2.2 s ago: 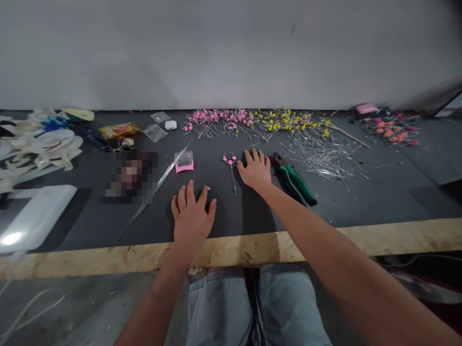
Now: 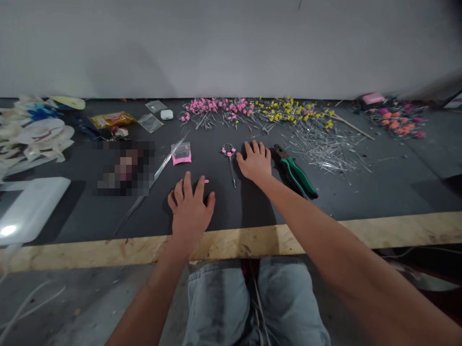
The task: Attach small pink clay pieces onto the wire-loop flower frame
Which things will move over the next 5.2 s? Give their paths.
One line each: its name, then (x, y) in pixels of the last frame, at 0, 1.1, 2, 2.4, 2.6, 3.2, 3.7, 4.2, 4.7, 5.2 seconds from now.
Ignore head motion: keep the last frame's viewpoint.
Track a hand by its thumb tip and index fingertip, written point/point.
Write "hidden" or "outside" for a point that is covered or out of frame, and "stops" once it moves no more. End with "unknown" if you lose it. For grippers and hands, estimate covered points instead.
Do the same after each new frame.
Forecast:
small pink clay piece: (206, 181) (206, 181) (206, 181) (203, 181) (201, 181) hidden hidden (230, 199) (240, 202) (238, 199)
left hand: (211, 195)/(203, 179) (212, 194)/(208, 179) (213, 196)/(209, 181) (213, 194)/(205, 180) (210, 193)/(200, 182) (194, 184)/(202, 179) (199, 183)/(198, 184) (225, 202)/(227, 198) (231, 210)/(239, 204) (227, 206)/(238, 200)

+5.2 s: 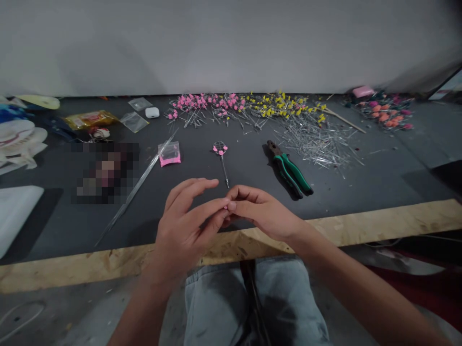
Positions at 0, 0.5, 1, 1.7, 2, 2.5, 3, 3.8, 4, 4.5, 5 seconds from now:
wire-loop flower frame with pink clay: (222, 154) (221, 154) (219, 177) (221, 198) (220, 198) (220, 198) (221, 198) (218, 183) (216, 163) (224, 114) hidden
small pink clay piece: (226, 206) (208, 198) (186, 181) (214, 194) (213, 194) (213, 194) (213, 194) hidden hidden hidden hidden
left hand: (218, 211)/(229, 204) (208, 201)/(208, 197) (188, 185)/(187, 181) (215, 192)/(215, 194) (214, 194)/(213, 195) (213, 194)/(213, 193) (213, 195)/(213, 195) (179, 178)/(180, 178) (177, 176)/(179, 179) stops
right hand: (227, 205)/(229, 208) (221, 179)/(226, 170) (248, 183)/(241, 184) (247, 187)/(240, 188) (246, 187)/(240, 188) (246, 187)/(240, 187) (251, 187)/(246, 182) (257, 179)/(254, 182) (255, 167)/(252, 169) (234, 122)/(231, 124) (216, 111)/(218, 106)

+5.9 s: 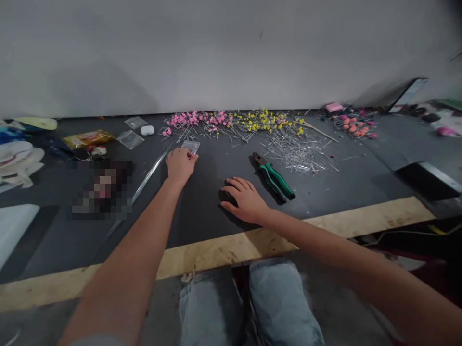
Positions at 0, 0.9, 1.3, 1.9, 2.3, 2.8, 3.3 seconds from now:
small plastic bag of pink clay: (190, 149) (150, 153) stops
single thin wire: hidden hidden hidden hidden (211, 172) (208, 169) (203, 181)
left hand: (197, 156)/(192, 155) (156, 169)/(151, 167) (148, 180)/(145, 175) (154, 175)/(157, 171) (188, 193)/(190, 188) (187, 190)/(190, 187) (193, 187)/(197, 186)
right hand: (223, 205)/(222, 191) (223, 201)/(223, 190) (223, 202)/(223, 189) (224, 202)/(224, 189) (223, 201)/(224, 188) (243, 187)/(243, 176) (272, 176)/(270, 173)

